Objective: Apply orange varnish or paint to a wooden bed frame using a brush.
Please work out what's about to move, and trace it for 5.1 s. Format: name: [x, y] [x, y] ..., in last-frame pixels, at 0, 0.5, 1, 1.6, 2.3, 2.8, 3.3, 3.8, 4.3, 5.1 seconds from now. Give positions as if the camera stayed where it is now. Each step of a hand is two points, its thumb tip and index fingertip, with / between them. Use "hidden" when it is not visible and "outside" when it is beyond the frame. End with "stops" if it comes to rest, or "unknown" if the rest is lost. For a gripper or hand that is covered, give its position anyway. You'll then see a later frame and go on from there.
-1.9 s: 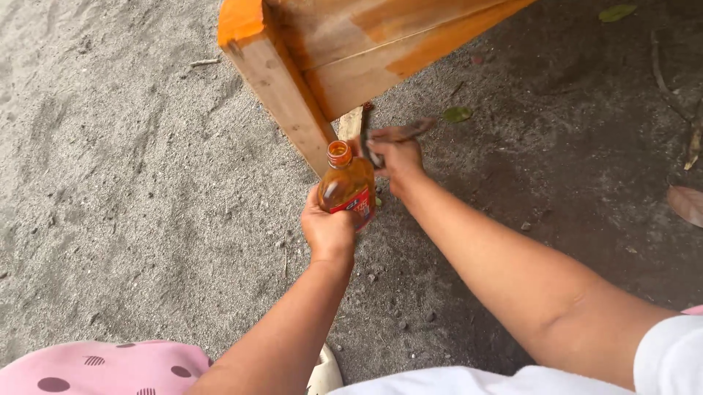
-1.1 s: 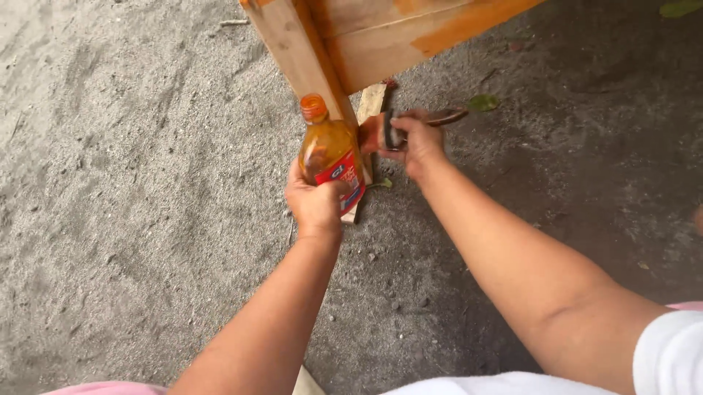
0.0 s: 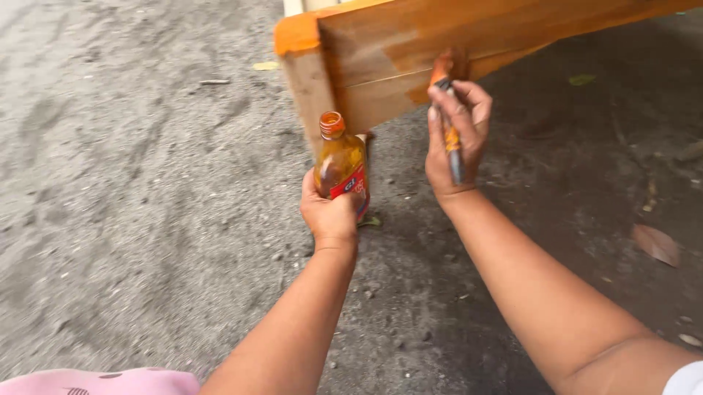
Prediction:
amber varnish bottle with red label: [342, 169] [318, 170] [328, 172] [330, 165] [327, 166] [327, 162] [333, 162] [339, 161] [355, 152] [366, 150]
orange-stained paintbrush with black band: [447, 108] [402, 113] [383, 122] [378, 132] [548, 61] [373, 156] [466, 88] [446, 98] [444, 102] [425, 140]
left hand: [358, 192]/[335, 163] [335, 195]/[312, 164] [344, 193]/[320, 163] [347, 187]/[323, 157] [346, 190]/[324, 161] [345, 187]/[321, 156] [346, 186]/[326, 155] [353, 184]/[334, 152] [371, 176]/[351, 149] [382, 175]/[360, 140]
right hand: [434, 108]/[435, 89] [396, 116]/[395, 93] [372, 123]/[370, 99] [364, 136]/[362, 115] [538, 53]/[564, 32] [366, 155]/[364, 139] [447, 89]/[451, 65] [429, 103]/[429, 82] [429, 103]/[435, 78] [427, 120]/[426, 121]

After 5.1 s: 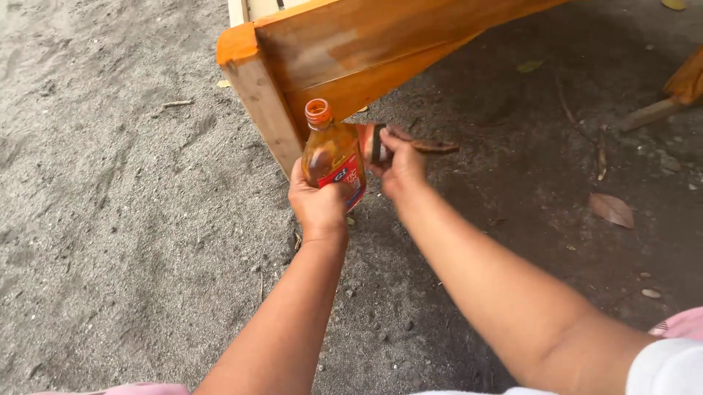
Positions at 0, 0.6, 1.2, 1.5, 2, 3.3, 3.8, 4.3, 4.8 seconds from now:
amber varnish bottle with red label: [334, 159] [328, 163] [318, 168] [324, 167] [319, 167] [312, 161] [334, 160] [349, 169] [341, 198]
orange-stained paintbrush with black band: [391, 145] [431, 87] [465, 37] [367, 61] [418, 39] [357, 51] [414, 53] [419, 94] [406, 166]
left hand: [352, 182]/[327, 149] [344, 187]/[320, 157] [334, 189]/[310, 159] [340, 190]/[316, 159] [335, 189]/[310, 157] [329, 185]/[303, 152] [345, 189]/[325, 157] [341, 191]/[330, 169] [342, 208]/[320, 208]
right hand: [392, 126]/[390, 127] [418, 77]/[428, 58] [456, 48]/[464, 27] [350, 77]/[349, 55] [392, 55]/[400, 29] [342, 55]/[348, 33] [404, 54]/[401, 30] [403, 109]/[398, 80] [401, 160]/[392, 150]

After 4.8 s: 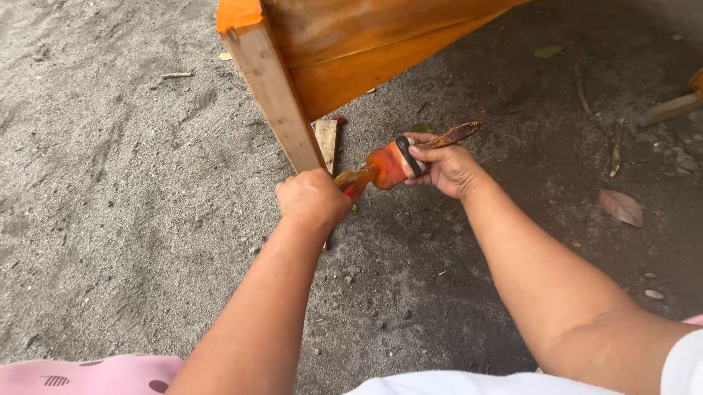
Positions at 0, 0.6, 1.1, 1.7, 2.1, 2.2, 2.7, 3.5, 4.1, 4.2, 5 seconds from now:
amber varnish bottle with red label: [348, 185] [346, 195] [349, 205] [345, 203] [333, 150] [331, 144] [318, 138] [309, 132] [294, 127] [293, 127] [282, 118]
orange-stained paintbrush with black band: [417, 153] [413, 163] [412, 171] [425, 140] [440, 26] [433, 29] [394, 28] [349, 46] [368, 28] [351, 46] [329, 33]
left hand: [350, 195]/[326, 195] [352, 203]/[326, 205] [358, 213]/[327, 220] [330, 216]/[332, 196] [343, 170]/[329, 144] [341, 169]/[322, 136] [331, 164]/[314, 133] [328, 154]/[304, 123] [318, 148]/[291, 119] [315, 151]/[291, 119] [308, 135]/[280, 119]
right hand: [412, 147]/[403, 136] [409, 156]/[399, 149] [408, 162]/[399, 159] [426, 127]/[415, 124] [418, 33]/[429, 1] [407, 29]/outside [381, 18]/outside [327, 53]/[333, 17] [342, 42]/[352, 3] [335, 59]/[346, 20] [315, 37]/[321, 4]

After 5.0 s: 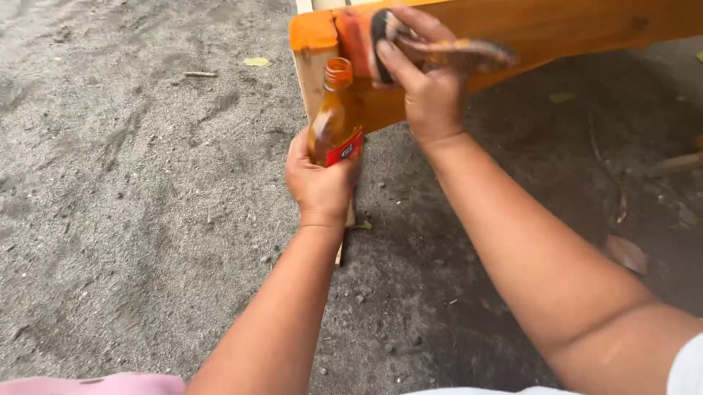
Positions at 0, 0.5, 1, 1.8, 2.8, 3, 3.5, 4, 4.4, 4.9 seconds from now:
amber varnish bottle with red label: [336, 124] [340, 128] [349, 127] [345, 141] [340, 148] [336, 148] [329, 145] [370, 144] [371, 156] [369, 158]
orange-stained paintbrush with black band: [406, 48] [401, 70] [425, 95] [427, 91] [428, 71] [425, 115] [433, 74] [672, 78] [446, 116] [477, 77]
left hand: [361, 144]/[333, 124] [359, 149]/[334, 127] [366, 153]/[341, 126] [369, 160]/[341, 133] [359, 175]/[333, 142] [354, 177]/[328, 144] [351, 172]/[321, 137] [385, 176]/[362, 142] [387, 182]/[363, 152] [378, 183]/[357, 155]
right hand: [391, 50]/[405, 20] [385, 70]/[402, 48] [406, 97]/[420, 71] [426, 84]/[430, 63] [423, 61]/[422, 45] [408, 109]/[414, 77] [420, 65]/[427, 36] [645, 58]/[677, 36] [428, 106]/[434, 83] [465, 91]/[451, 57]

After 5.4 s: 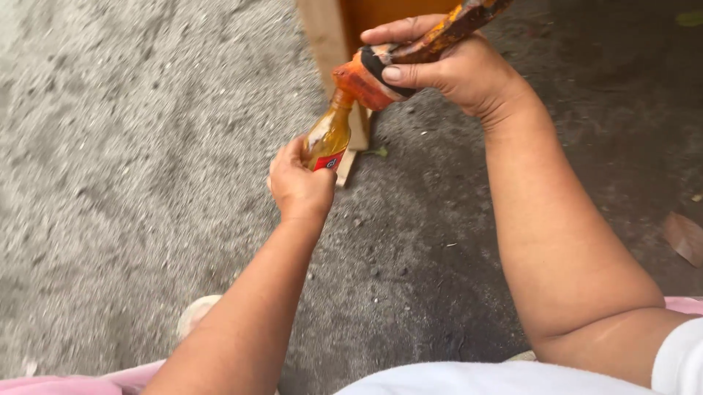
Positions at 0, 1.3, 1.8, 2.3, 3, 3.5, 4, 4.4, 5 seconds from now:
amber varnish bottle with red label: [328, 138] [276, 104] [273, 116] [289, 127] [295, 104] [293, 99] [296, 94] [276, 76] [267, 67]
orange-stained paintbrush with black band: [404, 57] [389, 152] [401, 162] [412, 163] [381, 171] [391, 186] [395, 159] [362, 48] [362, 103]
left hand: [322, 164]/[308, 140] [292, 122]/[287, 102] [292, 126]/[289, 105] [298, 132]/[302, 113] [281, 127]/[300, 95] [277, 120]/[298, 89] [281, 120]/[297, 84] [266, 106]/[280, 67] [259, 95]/[270, 55]
right hand: [383, 79]/[369, 38] [379, 135]/[402, 123] [396, 149]/[408, 131] [414, 149]/[421, 129] [385, 168]/[400, 158] [391, 173]/[412, 178] [391, 147]/[416, 144] [342, 21]/outside [361, 104]/[396, 97]

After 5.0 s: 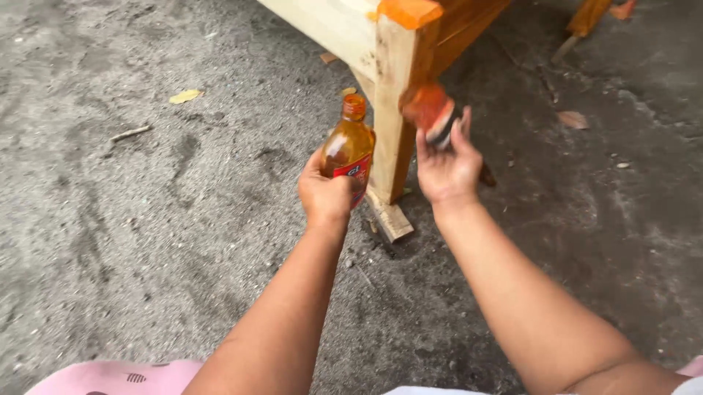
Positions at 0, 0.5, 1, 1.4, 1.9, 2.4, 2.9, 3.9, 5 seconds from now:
amber varnish bottle with red label: [348, 151] [345, 156] [341, 145] [343, 129] [336, 122] stops
orange-stained paintbrush with black band: [445, 128] [435, 197] [443, 115] outside [500, 45] [472, 55] [460, 63] [440, 129] [422, 140]
left hand: [356, 178]/[340, 143] [357, 185]/[338, 148] [354, 174]/[335, 138] [358, 157]/[332, 124] [352, 149]/[326, 115] [348, 151]/[326, 115] [348, 147]/[326, 114] [349, 149]/[325, 112] [354, 148]/[330, 112]
right hand: [460, 123]/[469, 109] [429, 190]/[436, 178] [432, 102]/[446, 88] outside [473, 45]/outside [448, 52]/[466, 11] [427, 66]/[437, 36] [416, 129]/[423, 100] [403, 141]/[398, 121]

